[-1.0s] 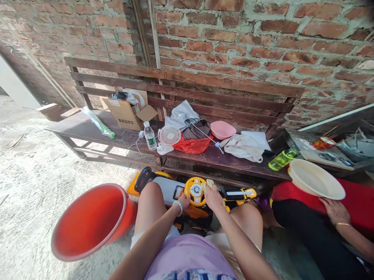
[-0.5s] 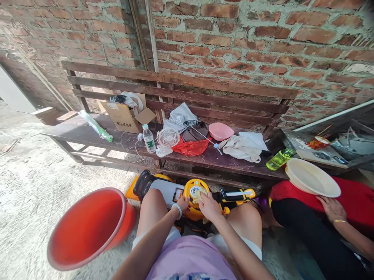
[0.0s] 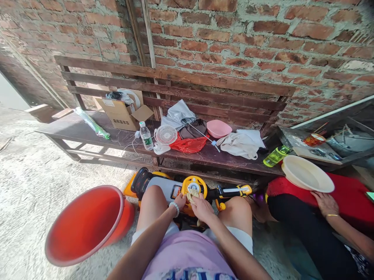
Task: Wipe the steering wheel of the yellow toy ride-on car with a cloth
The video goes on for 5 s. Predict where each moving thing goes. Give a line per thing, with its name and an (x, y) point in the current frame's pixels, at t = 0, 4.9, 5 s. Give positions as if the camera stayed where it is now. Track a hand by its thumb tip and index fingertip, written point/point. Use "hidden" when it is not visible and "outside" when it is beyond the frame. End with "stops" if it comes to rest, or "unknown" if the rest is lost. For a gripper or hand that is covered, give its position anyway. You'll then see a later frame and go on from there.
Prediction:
pale yellow cloth: (193, 194) (203, 185) (204, 192)
right hand: (193, 205)/(191, 202) (202, 190)/(204, 184) (201, 198)/(203, 190)

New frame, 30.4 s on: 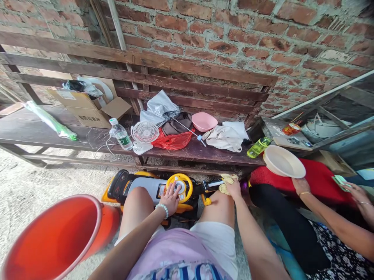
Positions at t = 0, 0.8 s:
pale yellow cloth: (227, 184) (208, 186)
right hand: (230, 181)/(231, 177) (209, 183)/(207, 179)

